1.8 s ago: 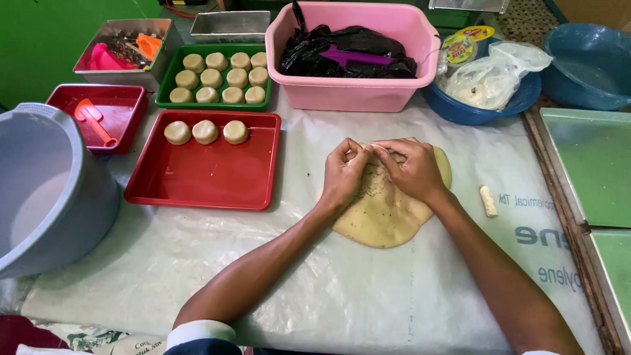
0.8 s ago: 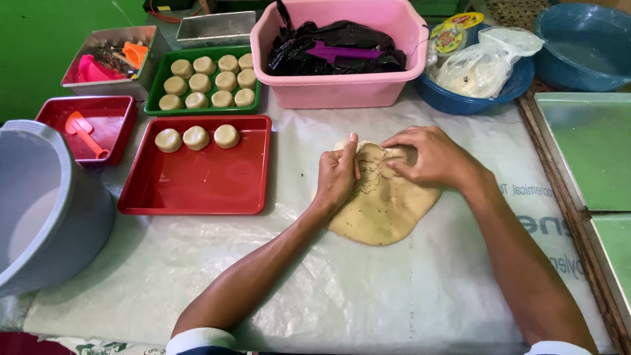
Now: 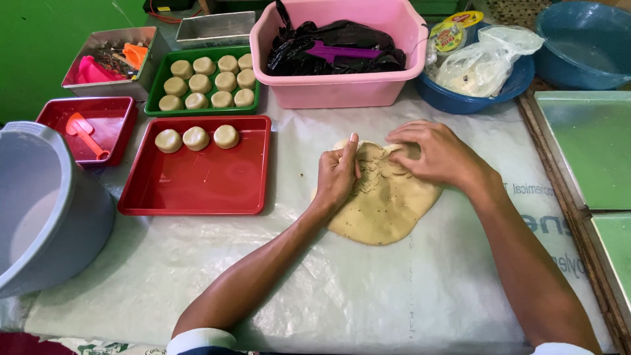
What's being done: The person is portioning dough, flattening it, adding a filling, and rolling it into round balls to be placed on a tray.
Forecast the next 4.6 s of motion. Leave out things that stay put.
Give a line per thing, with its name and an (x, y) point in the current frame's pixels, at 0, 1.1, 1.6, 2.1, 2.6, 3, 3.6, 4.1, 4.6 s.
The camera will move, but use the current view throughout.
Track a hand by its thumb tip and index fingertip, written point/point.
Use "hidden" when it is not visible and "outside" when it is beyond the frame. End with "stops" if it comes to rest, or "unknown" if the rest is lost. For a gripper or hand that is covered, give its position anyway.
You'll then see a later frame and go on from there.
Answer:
left hand: (355, 137)/(362, 177) (356, 137)/(364, 177) (360, 137)/(367, 177) (360, 136)/(367, 176) (356, 136)/(361, 171) (371, 139)/(384, 145) (375, 154)/(388, 150) (380, 162)/(382, 145) (378, 156)/(389, 149)
right hand: (397, 158)/(390, 144) (401, 144)/(395, 138) (410, 158)/(401, 146) (416, 156)/(405, 150) (406, 137)/(402, 121) (363, 166)/(367, 148) (383, 167)/(378, 135) (389, 139)/(388, 123) (392, 126)/(391, 122)

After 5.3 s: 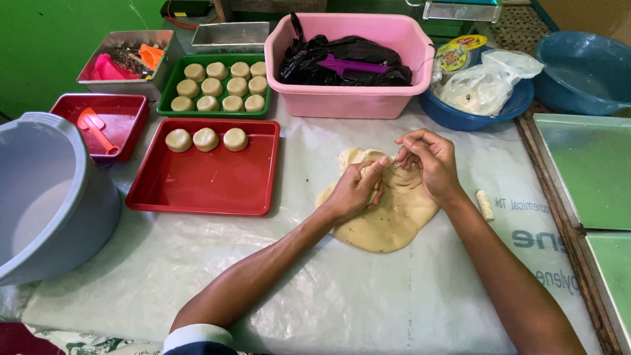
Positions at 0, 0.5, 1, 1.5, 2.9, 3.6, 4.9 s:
small dough ball: (369, 176) (369, 178) (366, 181) (369, 188) hidden (356, 161) (364, 179)
left hand: (386, 157)/(377, 189) (382, 166)/(386, 183) (376, 172)/(390, 165) (370, 172)/(388, 162) (356, 145)/(386, 157) (371, 154)/(375, 151) (367, 148)/(373, 186)
right hand: (408, 138)/(400, 139) (404, 142)/(398, 142) (402, 144)/(396, 145) (407, 145)/(403, 148) (389, 153)/(388, 192) (364, 171)/(352, 153) (384, 160)/(374, 156)

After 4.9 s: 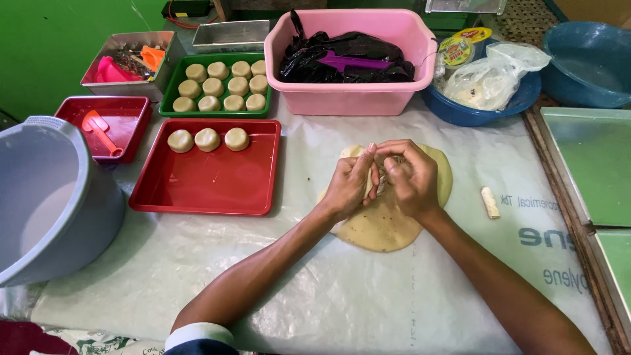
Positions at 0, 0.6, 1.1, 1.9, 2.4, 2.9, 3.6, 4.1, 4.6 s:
small dough ball: (368, 177) (367, 176) (369, 162) (373, 168) (369, 165) (370, 172) (373, 183) (369, 179) (367, 182)
left hand: (371, 146)/(377, 185) (370, 142)/(378, 182) (398, 184)/(380, 139) (395, 175)/(396, 168) (388, 160)/(389, 177) (391, 164)/(385, 188) (380, 156)/(380, 195) (384, 170)/(389, 185) (384, 176)/(387, 182)
right hand: (388, 158)/(377, 154) (387, 159)/(378, 157) (416, 148)/(401, 143) (415, 145)/(401, 148) (411, 146)/(397, 153) (409, 147)/(393, 155) (405, 146)/(391, 158) (405, 147)/(392, 157) (407, 148)/(396, 150)

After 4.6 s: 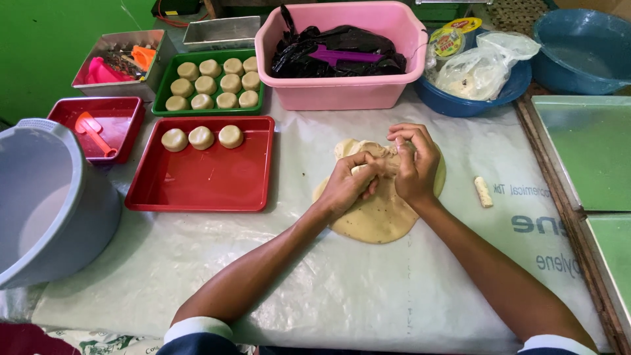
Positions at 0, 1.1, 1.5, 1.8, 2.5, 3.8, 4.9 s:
small dough ball: (361, 174) (357, 163) (359, 167) (360, 170) (363, 178) (363, 167) (352, 184)
left hand: (378, 167)/(381, 173) (380, 155)/(384, 162) (340, 122)/(395, 141) (353, 126)/(395, 145) (342, 130)/(384, 129) (349, 129)/(372, 139) (321, 136)/(336, 89)
right hand: (399, 138)/(388, 141) (397, 140)/(389, 141) (360, 164)/(352, 151) (386, 139)/(391, 165) (368, 161)/(356, 163) (352, 175)/(350, 145) (360, 178)/(357, 124)

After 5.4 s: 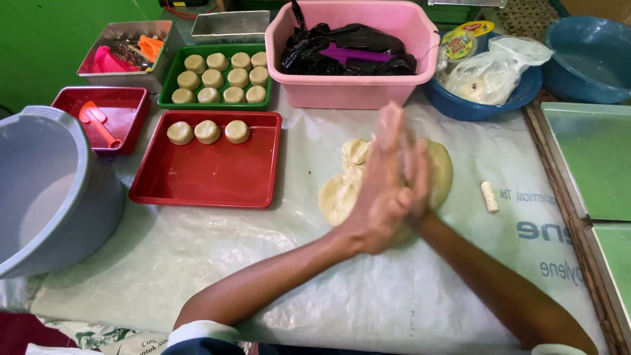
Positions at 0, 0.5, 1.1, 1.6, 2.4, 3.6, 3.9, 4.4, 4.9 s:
small dough ball: (386, 183) (416, 186) (398, 194) hidden hidden (400, 173) (399, 171) (397, 168) (407, 172)
left hand: (408, 202)/(401, 112) (439, 218)/(414, 131) (404, 185)/(384, 140) (345, 133)/(344, 88) (376, 143)/(369, 87) (407, 172)/(391, 139) (399, 182)/(385, 105) (407, 170)/(388, 127) (361, 131)/(351, 87)
right hand: (401, 197)/(416, 147) (459, 124)/(411, 87) (457, 149)/(422, 93) (363, 177)/(347, 142) (377, 175)/(348, 159) (447, 146)/(414, 88) (396, 148)/(376, 124) (436, 159)/(405, 100) (367, 176)/(350, 148)

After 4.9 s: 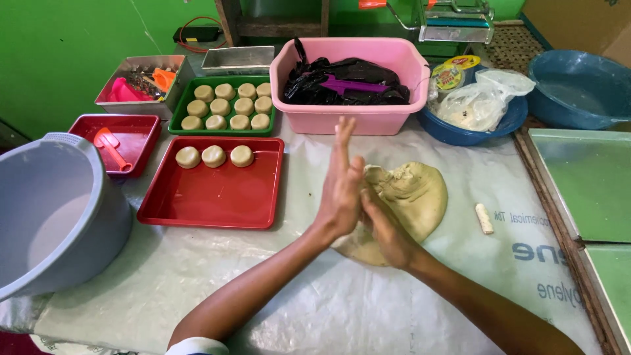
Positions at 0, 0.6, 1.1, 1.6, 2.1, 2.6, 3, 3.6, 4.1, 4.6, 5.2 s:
small dough ball: (403, 194) (414, 199) (384, 175) (379, 174) (383, 177) (379, 177) (376, 174) (382, 185) (373, 182) (377, 192) (374, 186)
left hand: (359, 155)/(351, 114) (422, 214)/(416, 176) (392, 165)/(371, 152) (392, 163)/(368, 146) (400, 175)/(370, 150) (393, 166)/(369, 148) (391, 166)/(371, 151) (397, 190)/(373, 162) (374, 170)/(366, 154) (383, 188)/(367, 159) (381, 187)/(372, 158)
right hand: (365, 196)/(349, 169) (474, 149)/(427, 124) (367, 199)/(374, 146) (362, 186)/(368, 152) (362, 180)/(369, 155) (360, 191)/(364, 157) (365, 186)/(376, 157) (365, 196)/(366, 178) (350, 194)/(361, 170) (359, 197)/(359, 184) (363, 195)/(361, 172)

